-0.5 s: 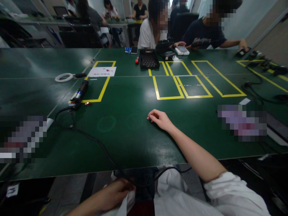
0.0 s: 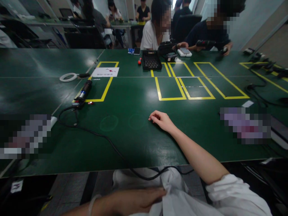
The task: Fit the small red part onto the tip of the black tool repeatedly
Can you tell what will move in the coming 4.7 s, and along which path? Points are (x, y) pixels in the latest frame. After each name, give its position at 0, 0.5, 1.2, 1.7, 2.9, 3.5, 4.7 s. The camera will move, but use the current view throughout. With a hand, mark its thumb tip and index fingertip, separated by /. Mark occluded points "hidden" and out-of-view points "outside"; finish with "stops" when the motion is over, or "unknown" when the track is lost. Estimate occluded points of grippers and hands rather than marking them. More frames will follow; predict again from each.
small red part: (91, 103) (92, 103) (139, 110) (148, 117) (150, 116) stops

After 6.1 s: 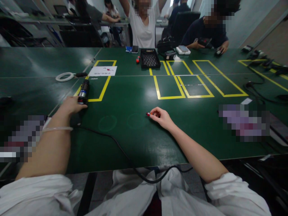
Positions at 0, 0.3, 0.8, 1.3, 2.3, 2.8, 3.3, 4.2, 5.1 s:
black corded electric screwdriver: (83, 95) (102, 95) (144, 103) (146, 104) (146, 102) (112, 93) (74, 95) (79, 94) (81, 95)
left hand: (91, 103)/(82, 102) (110, 107)/(101, 101) (147, 120)/(143, 107) (148, 121)/(145, 107) (150, 116)/(145, 104) (115, 103)/(108, 97) (79, 103)/(69, 101) (85, 104)/(75, 103) (147, 119)/(149, 110)
right hand: (150, 116)/(151, 114) (150, 116)/(151, 114) (152, 117)/(153, 115) (151, 117)/(151, 116) (152, 115)/(151, 113) (154, 114)/(152, 114) (153, 115)/(151, 115) (152, 115)/(150, 116) (148, 123)/(147, 120)

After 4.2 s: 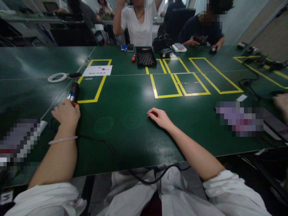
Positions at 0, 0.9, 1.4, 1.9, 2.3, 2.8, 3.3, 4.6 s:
black corded electric screwdriver: (73, 95) (73, 96) (73, 96) (73, 96) (73, 96) (73, 95) (100, 97) (146, 103)
small red part: hidden (145, 120) (144, 118) (144, 118) (145, 116) (146, 115) (146, 115) (149, 114)
left hand: (79, 105)/(69, 105) (144, 119)/(146, 109) (145, 119)/(143, 118) (145, 120)/(144, 118) (125, 107)/(121, 99) (84, 107)/(69, 102) (108, 108)/(101, 100) (149, 121)/(143, 106)
right hand: (149, 115)/(147, 115) (145, 123)/(144, 120) (145, 119)/(145, 116) (144, 122)/(145, 117) (146, 118)/(146, 115) (146, 117)/(147, 114) (146, 117)/(147, 114) (151, 111)/(149, 112)

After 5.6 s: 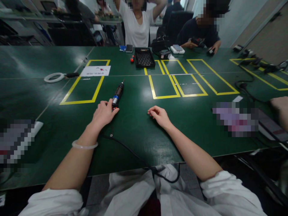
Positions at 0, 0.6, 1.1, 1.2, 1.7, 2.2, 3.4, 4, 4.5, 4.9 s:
black corded electric screwdriver: (117, 97) (79, 94) stops
left hand: (119, 108)/(113, 101) (83, 105)/(73, 101) (84, 106)/(75, 104) (80, 104)/(73, 104) (138, 112)/(138, 110) (143, 114)/(143, 118) (144, 119)/(142, 117) (144, 120)/(143, 115) (145, 119)/(144, 117) (133, 110)/(134, 105)
right hand: (150, 111)/(148, 112) (148, 113)/(146, 114) (148, 114)/(146, 115) (148, 113)/(146, 114) (147, 115)/(145, 115) (144, 120)/(145, 117) (145, 121)/(144, 116) (144, 118)/(144, 117) (145, 114)/(147, 118) (144, 118)/(145, 115)

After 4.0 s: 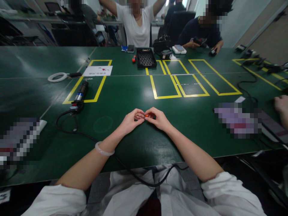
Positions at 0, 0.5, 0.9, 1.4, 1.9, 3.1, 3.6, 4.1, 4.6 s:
black corded electric screwdriver: (80, 96) (80, 96) (80, 96) (81, 95) (88, 96) (143, 104) (143, 104) (140, 102) (96, 96)
small red part: (146, 116) (147, 116) (145, 117) (145, 116) (146, 115) (146, 117) (146, 116) (138, 115) (114, 111)
left hand: (145, 120)/(144, 114) (147, 119)/(145, 117) (135, 110)/(135, 105) (86, 105)/(75, 104) (98, 109)/(87, 102) (143, 121)/(140, 108) (144, 120)/(140, 108) (139, 116)/(135, 105) (100, 105)/(91, 98)

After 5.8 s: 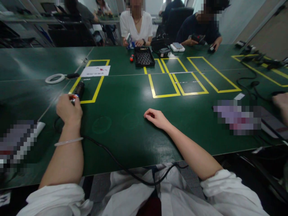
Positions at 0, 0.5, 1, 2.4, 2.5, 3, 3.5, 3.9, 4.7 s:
black corded electric screwdriver: (77, 94) (77, 94) (77, 94) (77, 94) (77, 94) (77, 94) (77, 94) (75, 96) (93, 98)
small red part: (72, 98) (144, 116) stops
left hand: (81, 99)/(77, 97) (145, 119)/(143, 117) (142, 113)/(143, 116) (143, 119)/(142, 115) (143, 119)/(142, 115) (144, 118)/(142, 116) (98, 101)/(90, 96) (89, 106)/(73, 102) (105, 109)/(94, 100)

